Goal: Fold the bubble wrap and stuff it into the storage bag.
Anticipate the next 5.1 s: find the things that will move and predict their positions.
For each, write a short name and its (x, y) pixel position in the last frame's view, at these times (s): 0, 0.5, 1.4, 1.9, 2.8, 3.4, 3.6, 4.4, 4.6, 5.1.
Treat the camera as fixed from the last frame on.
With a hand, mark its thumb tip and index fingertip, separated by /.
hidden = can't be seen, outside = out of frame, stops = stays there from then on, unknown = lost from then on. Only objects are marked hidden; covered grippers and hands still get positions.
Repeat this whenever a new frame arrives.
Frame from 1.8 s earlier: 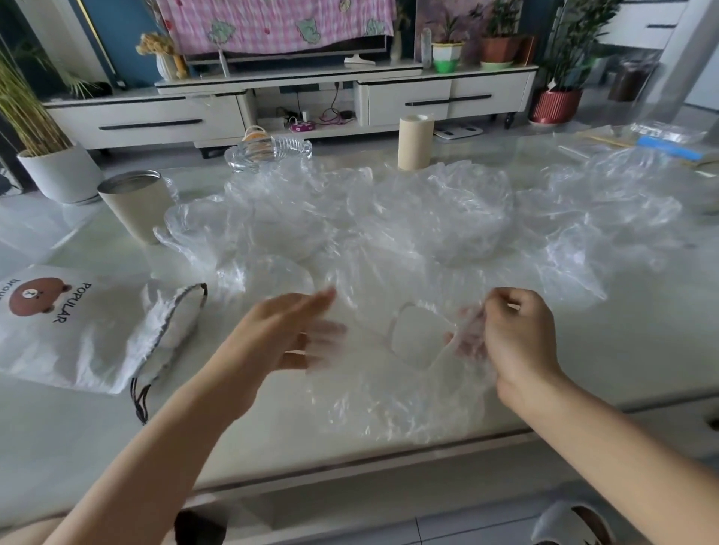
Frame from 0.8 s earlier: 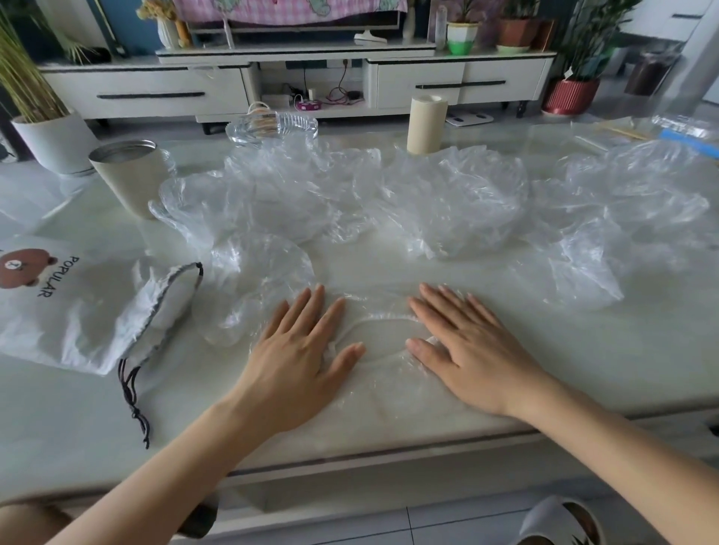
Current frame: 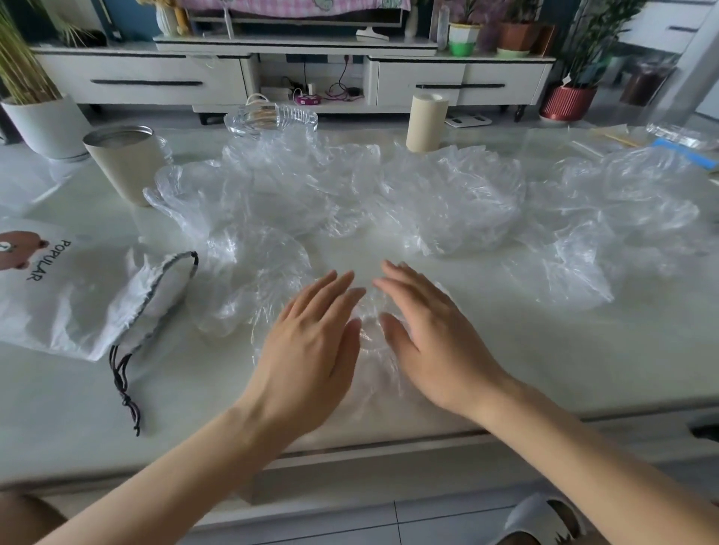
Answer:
clear plastic wrap: (373, 354) (372, 342) (359, 330) (365, 336) (382, 337) (370, 385) (375, 393) (330, 388) (344, 352) (348, 315)
left hand: (355, 318)/(360, 285) (359, 320)/(353, 288) (303, 337)/(315, 333) (313, 316)/(282, 348) (329, 291)/(292, 312) (369, 314)/(365, 322) (360, 306)/(365, 329) (360, 308)/(362, 330) (368, 311)/(367, 313) (339, 295)/(349, 316)
right hand: (374, 306)/(369, 263) (388, 290)/(378, 272) (391, 400)/(375, 344) (402, 310)/(417, 332) (462, 295)/(444, 263) (359, 314)/(368, 308) (375, 312)/(361, 298) (348, 396)/(323, 387) (350, 380)/(345, 384) (334, 328)/(366, 353)

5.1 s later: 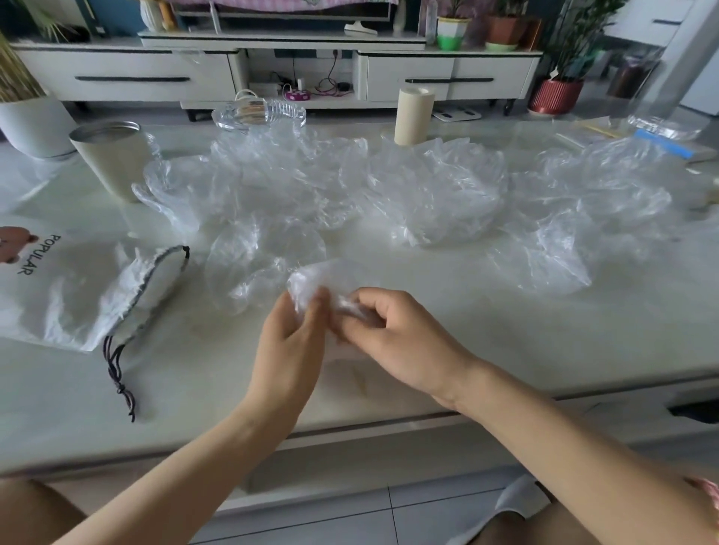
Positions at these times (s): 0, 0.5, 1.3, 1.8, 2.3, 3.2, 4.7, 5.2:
clear plastic wrap: (335, 301) (343, 300) (328, 316) (317, 318) (270, 290) (205, 307) hidden hidden
clear plastic wrap: (262, 258) (262, 258) (262, 258) (262, 258) (262, 258) (262, 258) (175, 277) (298, 294)
white drawstring bag with bear print: (76, 283) (76, 283) (76, 283) (76, 283) (76, 283) (31, 275) (14, 290) (14, 290)
left hand: (326, 283)/(336, 303) (321, 265)/(328, 293) (321, 312)/(312, 287) (324, 283)/(327, 274) (250, 248)/(279, 271) (104, 290)/(115, 292) (202, 283)/(154, 207) (254, 255)/(241, 272)
right hand: (321, 314)/(353, 337) (322, 316)/(311, 296) (372, 323)/(347, 346) (314, 341)/(329, 329) (261, 268)/(265, 277) (205, 308)/(210, 289) (240, 262)/(236, 278) (373, 257)/(370, 266)

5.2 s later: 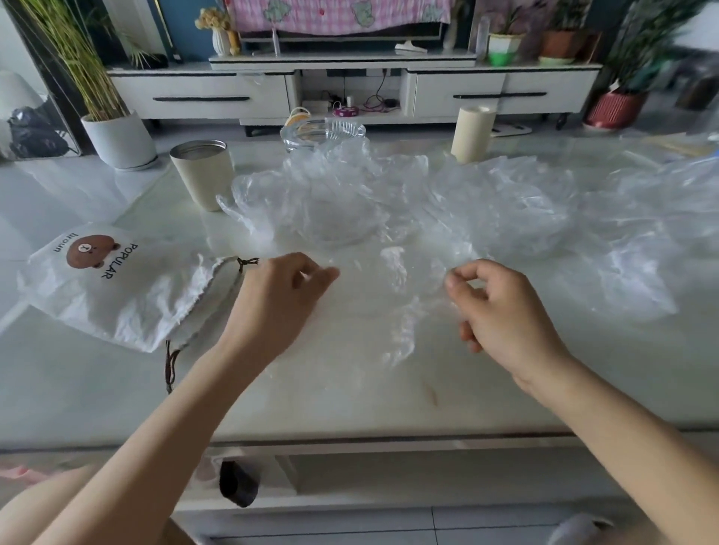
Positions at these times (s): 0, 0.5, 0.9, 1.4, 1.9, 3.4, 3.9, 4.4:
clear plastic wrap: (382, 303) (363, 337) (367, 342) (371, 349) (367, 320) (431, 386) (417, 368) (416, 382)
left hand: (335, 265)/(321, 280) (391, 336)/(388, 282) (361, 366)/(336, 287) (343, 354)/(341, 347) (328, 320)/(310, 345) (368, 284)/(339, 289) (394, 310)/(403, 332) (396, 297)/(426, 321)
right hand: (448, 272)/(444, 281) (383, 303)/(358, 274) (410, 351)/(383, 294) (404, 388)/(393, 357) (406, 289)/(408, 308) (384, 349)/(409, 347) (399, 303)/(390, 304) (418, 313)/(395, 319)

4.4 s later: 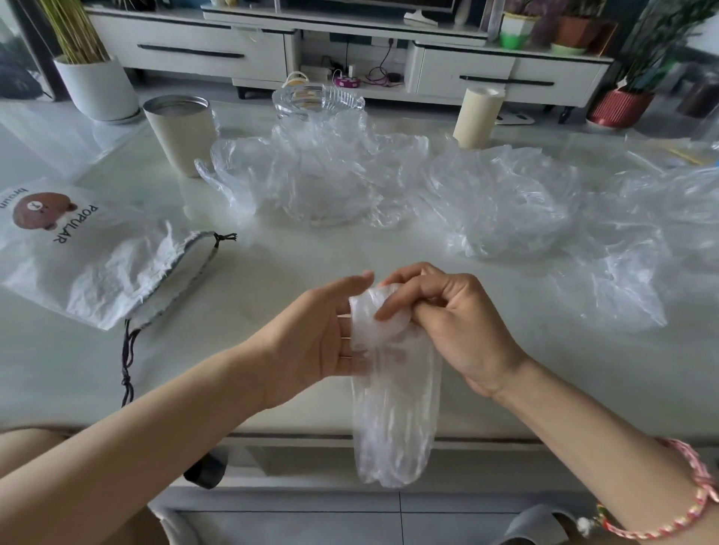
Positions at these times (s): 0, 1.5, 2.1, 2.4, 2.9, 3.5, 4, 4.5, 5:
clear plastic wrap: (394, 382) (375, 290) (384, 292) (363, 289) (382, 303) (376, 328) (365, 319) (314, 301) (248, 305)
white drawstring bag with bear print: (90, 254) (90, 254) (90, 254) (90, 254) (90, 254) (90, 254) (90, 254) (90, 254) (73, 246)
left hand: (381, 292)/(411, 320) (348, 251)/(349, 277) (373, 274)/(367, 309) (336, 247)/(329, 285) (353, 265)/(348, 290) (377, 287)/(392, 320) (355, 281)/(359, 292) (312, 278)/(327, 279) (147, 285)/(136, 231)
right hand: (403, 309)/(378, 317) (366, 319)/(363, 332) (363, 312)/(366, 331) (354, 330)/(353, 326) (354, 314)/(347, 289) (409, 330)/(390, 345) (372, 313)/(364, 288) (311, 303)/(305, 293) (246, 302)/(251, 297)

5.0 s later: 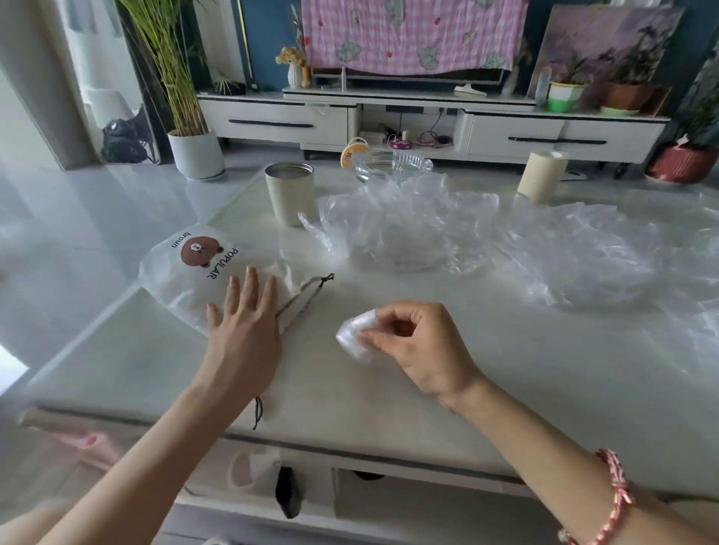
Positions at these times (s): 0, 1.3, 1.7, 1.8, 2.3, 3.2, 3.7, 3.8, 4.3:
clear plastic wrap: (340, 226) (343, 213) (346, 217) (363, 256) (472, 362) (470, 360) (468, 363) (469, 362) (468, 352)
white drawstring bag with bear print: (216, 279) (226, 258) (207, 265) stops
left hand: (271, 314)/(265, 269) (284, 294)/(274, 249) (261, 215)/(254, 200) (292, 214)/(290, 197) (445, 312)/(437, 311) (481, 371)/(447, 306) (471, 323)/(461, 300) (492, 336)/(467, 300) (503, 387)/(461, 311)
right hand: (358, 332)/(363, 328) (306, 234)/(321, 215) (396, 182)/(404, 167) (436, 236)/(444, 218) (533, 309)/(542, 280) (495, 376)/(478, 314) (476, 323)/(471, 284) (456, 333)/(452, 289) (495, 365)/(482, 308)

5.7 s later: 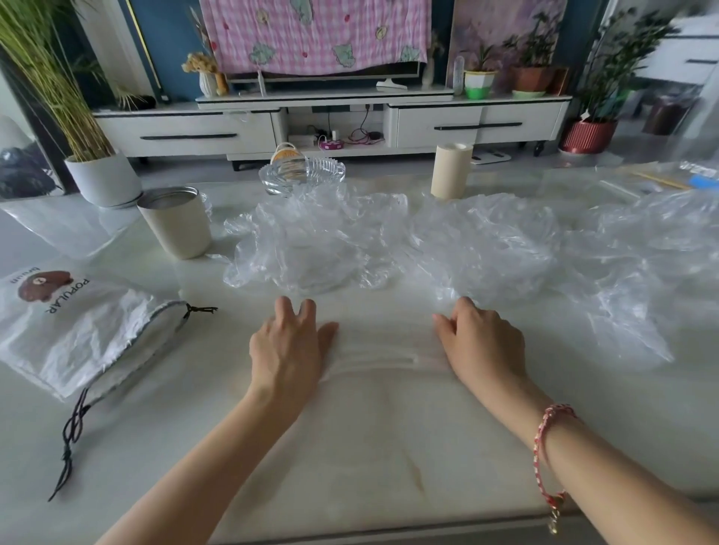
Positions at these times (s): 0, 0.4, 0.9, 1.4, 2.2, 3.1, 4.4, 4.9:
clear plastic wrap: (382, 346) (391, 393) (445, 448) (418, 428) (376, 431) (382, 366) (359, 362) (391, 372)
left hand: (331, 314)/(304, 311) (370, 322)/(335, 334) (314, 278)/(304, 298) (399, 364)/(407, 372) (384, 369)/(403, 382) (361, 331)/(356, 376) (334, 323)/(328, 355) (366, 340)/(360, 363)
right hand: (439, 302)/(458, 313) (441, 317)/(448, 294) (393, 392)/(413, 394) (399, 373)/(388, 358) (436, 419)/(391, 349) (362, 395)/(370, 418) (392, 369)/(398, 357) (390, 388)/(389, 356)

